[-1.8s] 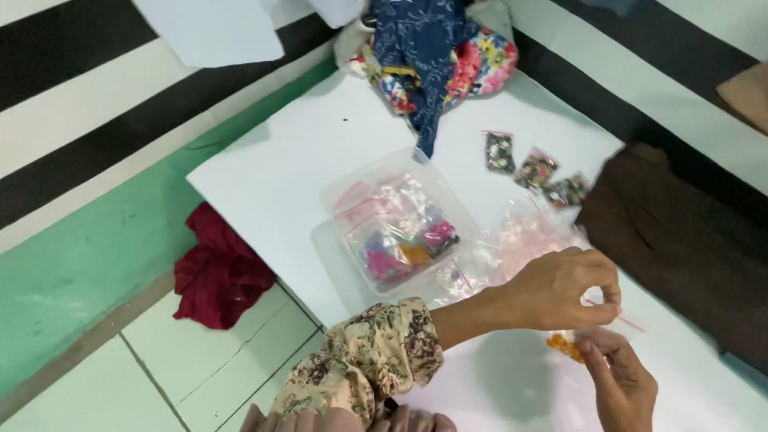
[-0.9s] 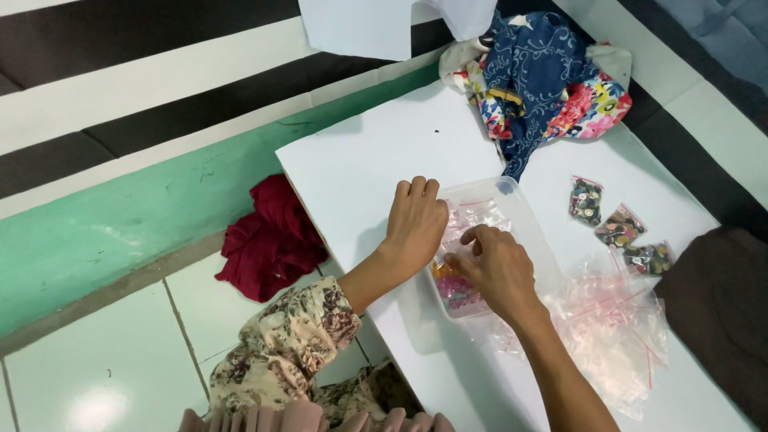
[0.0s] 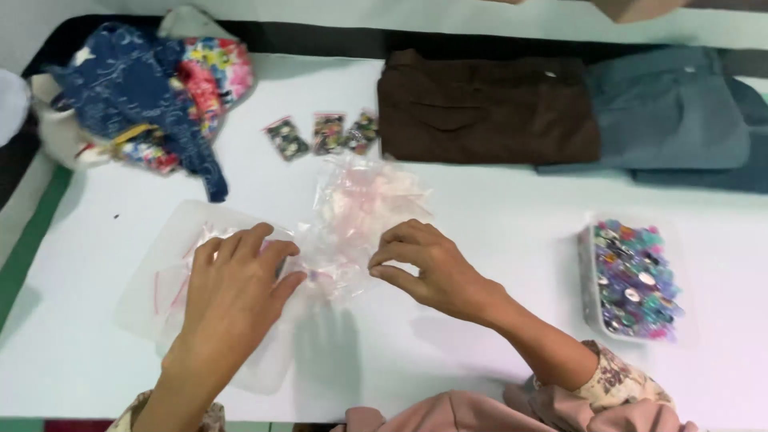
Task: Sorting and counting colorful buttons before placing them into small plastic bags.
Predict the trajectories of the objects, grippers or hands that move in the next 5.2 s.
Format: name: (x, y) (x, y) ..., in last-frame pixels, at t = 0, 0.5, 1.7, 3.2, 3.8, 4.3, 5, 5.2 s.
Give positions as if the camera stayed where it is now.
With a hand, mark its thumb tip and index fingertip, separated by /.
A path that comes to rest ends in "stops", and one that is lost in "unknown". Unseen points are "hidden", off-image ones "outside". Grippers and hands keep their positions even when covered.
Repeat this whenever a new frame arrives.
left hand: (297, 276)/(292, 251) (613, 270)/(609, 272) (480, 261)/(480, 254) (628, 305)/(632, 294) (640, 301)/(649, 288) (482, 291)/(478, 281) (541, 283)/(544, 275) (609, 309)/(611, 307)
right hand: (376, 272)/(371, 269) (664, 301)/(662, 284) (507, 264)/(504, 257) (659, 304)/(661, 299) (671, 306)/(680, 297) (512, 292)/(513, 284) (557, 310)/(557, 299) (641, 328)/(649, 313)

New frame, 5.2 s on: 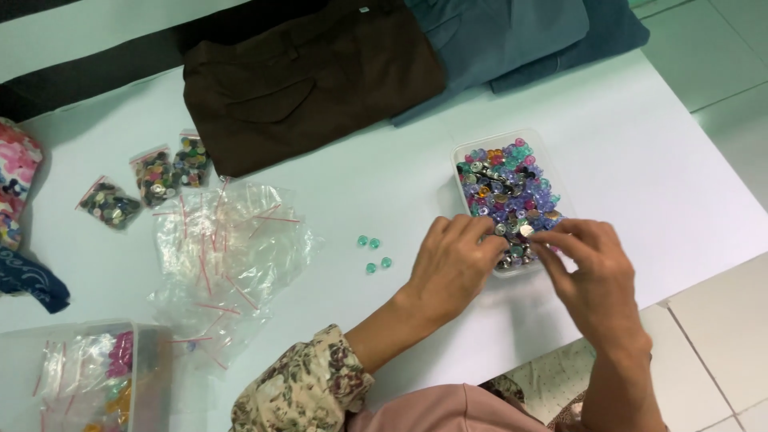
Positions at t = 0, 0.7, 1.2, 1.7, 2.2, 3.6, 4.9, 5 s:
teal button: hidden hidden (482, 268) (394, 293) hidden hidden (396, 295) (396, 295)
left hand: (493, 249)/(494, 246) (503, 237)/(506, 245) (437, 265)/(437, 261) (376, 298)/(375, 293) (434, 257)/(437, 247) (488, 224)/(479, 227) (362, 299)/(359, 296) (373, 275)/(368, 272)
right hand: (529, 253)/(530, 236) (545, 236)/(546, 223) (485, 280)/(478, 259) (398, 297)/(392, 288) (458, 282)/(451, 267) (537, 216)/(539, 206) (403, 288)/(397, 275) (426, 262)/(420, 250)

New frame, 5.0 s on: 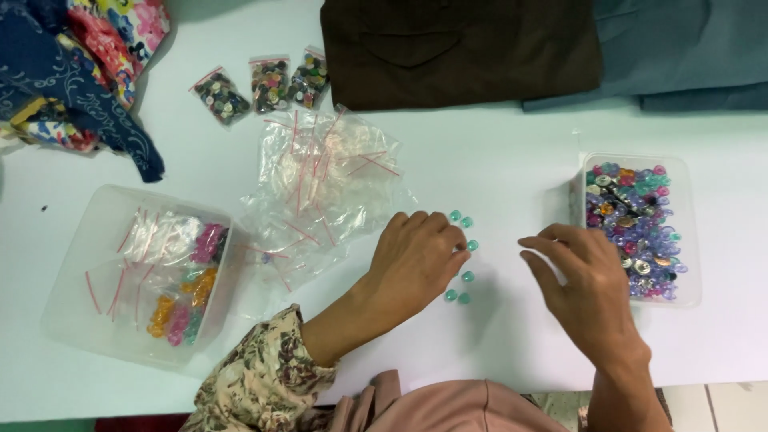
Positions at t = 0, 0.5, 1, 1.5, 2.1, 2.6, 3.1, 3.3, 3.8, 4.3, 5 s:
clear zip bag with red seal: hidden hidden hidden hidden hidden hidden (362, 193) (358, 189) (432, 181) (458, 215) (442, 213)
teal button: hidden hidden hidden (553, 175) (464, 193) hidden hidden hidden (454, 206) stops
left hand: (464, 250)/(456, 245) (601, 167)/(605, 179) (596, 163)/(602, 160) (542, 178)/(550, 168) (458, 193)/(460, 186) (410, 197)/(411, 191) (336, 196)/(335, 191) (336, 191)/(328, 179) (425, 187)/(423, 184) (464, 216)/(454, 211) (450, 243)/(450, 191)
right hand: (525, 255)/(526, 241) (669, 201)/(671, 187) (644, 198)/(645, 189) (638, 196)/(638, 186) (479, 202)/(478, 193) (430, 198)/(430, 189) (360, 167)/(368, 153) (362, 160)/(364, 154) (456, 178)/(457, 159) (454, 231)/(454, 217) (478, 219)/(470, 216)

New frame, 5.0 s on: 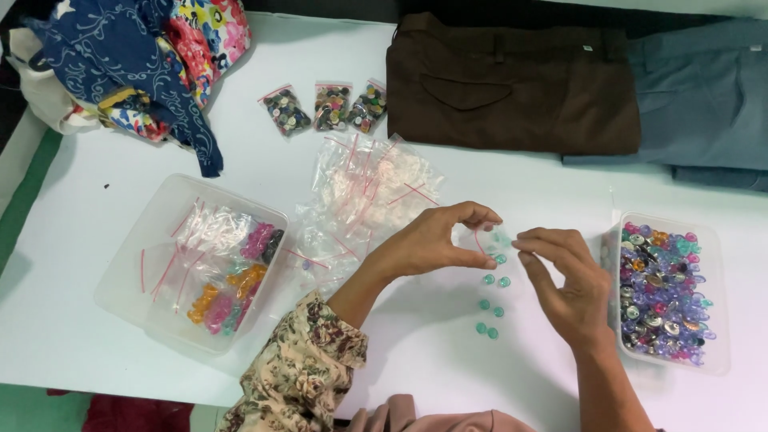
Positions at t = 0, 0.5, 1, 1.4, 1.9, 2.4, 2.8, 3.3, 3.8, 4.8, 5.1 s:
clear zip bag with red seal: (487, 241) (484, 239) (483, 238) (484, 240) (483, 242) (484, 243) (486, 247) (484, 245) (485, 248) (498, 260) (505, 264)
teal button: (500, 259) (500, 259) (500, 259) (500, 259) (502, 255) (505, 249) (507, 244) hidden hidden hidden hidden
left hand: (494, 269)/(496, 222) (491, 268)/(491, 221) (489, 266)/(489, 221) (492, 269)/(491, 222) (491, 271)/(492, 225) (491, 272)/(493, 227) (494, 276)/(496, 231) (489, 272)/(491, 227) (490, 276)/(493, 231) (503, 286)/(507, 244) (507, 289)/(512, 248)
right hand: (521, 251)/(515, 247) (508, 243)/(512, 230) (508, 235)/(511, 219) (507, 239)/(507, 221) (498, 259)/(500, 245) (502, 253)/(501, 242) (509, 252)/(510, 236) (509, 281)/(508, 265) (496, 281)/(497, 272) (523, 250)/(526, 238) (540, 242)/(540, 232)

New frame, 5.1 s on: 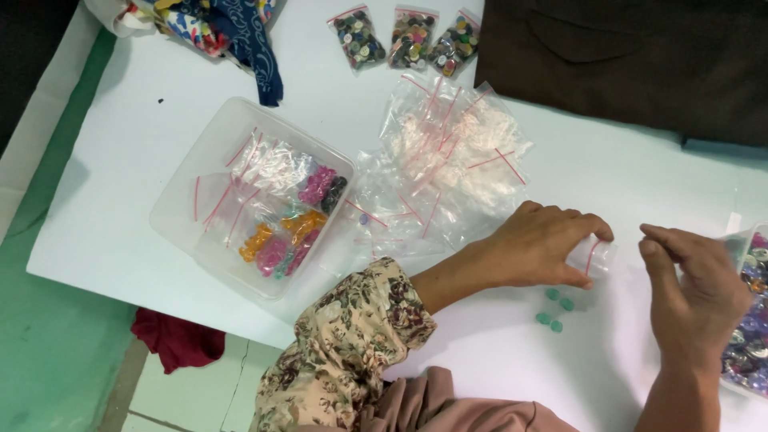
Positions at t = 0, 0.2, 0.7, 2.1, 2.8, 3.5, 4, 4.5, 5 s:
clear zip bag with red seal: (592, 257) (592, 256) (599, 256) (592, 256) (593, 257) (592, 247) (611, 275) (611, 278) (626, 260)
teal button: (566, 304) (566, 304) hidden (615, 261) hidden hidden hidden hidden hidden
teal button: (556, 326) (556, 326) (556, 326) (556, 326) (556, 326) (555, 324) (634, 286) hidden hidden
left hand: (589, 285)/(604, 239) (589, 283)/(603, 240) (588, 283)/(607, 242) (598, 289)/(604, 240) (599, 288)/(606, 240) (590, 274)/(602, 227) (600, 297)/(627, 254) (599, 293)/(629, 256) (632, 286)/(653, 248)
right hand: (647, 239)/(651, 229) (619, 269)/(624, 251) (557, 299)/(555, 292) (611, 271)/(624, 254) (645, 266)/(647, 262) (542, 330)/(540, 312) (630, 291)/(639, 275) (624, 290)/(632, 266) (661, 267)/(675, 228)

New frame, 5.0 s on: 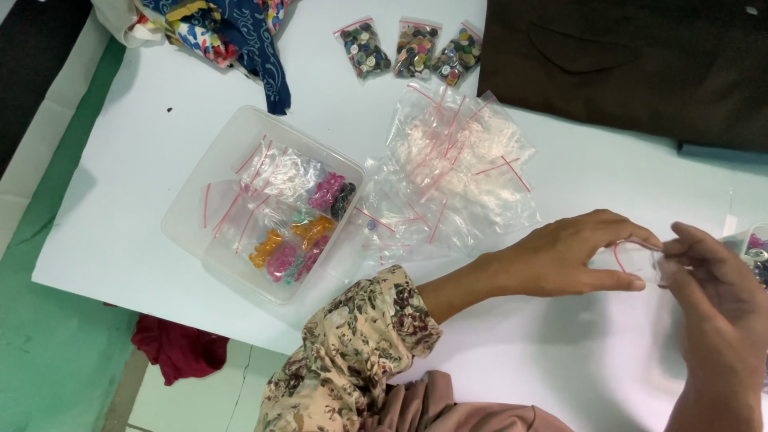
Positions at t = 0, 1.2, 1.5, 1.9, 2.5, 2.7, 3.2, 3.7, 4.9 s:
clear zip bag with red seal: (632, 260) (612, 240) (620, 236) (611, 236) (613, 236) (602, 230) (603, 235) (591, 232) (605, 232)
left hand: (640, 284)/(659, 248) (581, 258)/(594, 220) (592, 255)/(579, 247) (582, 245)/(575, 245) (584, 250)/(575, 240) (572, 243)/(568, 240) (576, 242)/(567, 243) (575, 244)/(564, 242) (580, 246)/(573, 240)
right hand: (666, 267)/(679, 229) (592, 248)/(590, 253) (609, 243)/(603, 257) (599, 246)/(594, 257) (594, 246)/(594, 250) (598, 246)/(590, 246) (593, 247)/(584, 252) (591, 245)/(584, 252) (595, 247)/(591, 250)

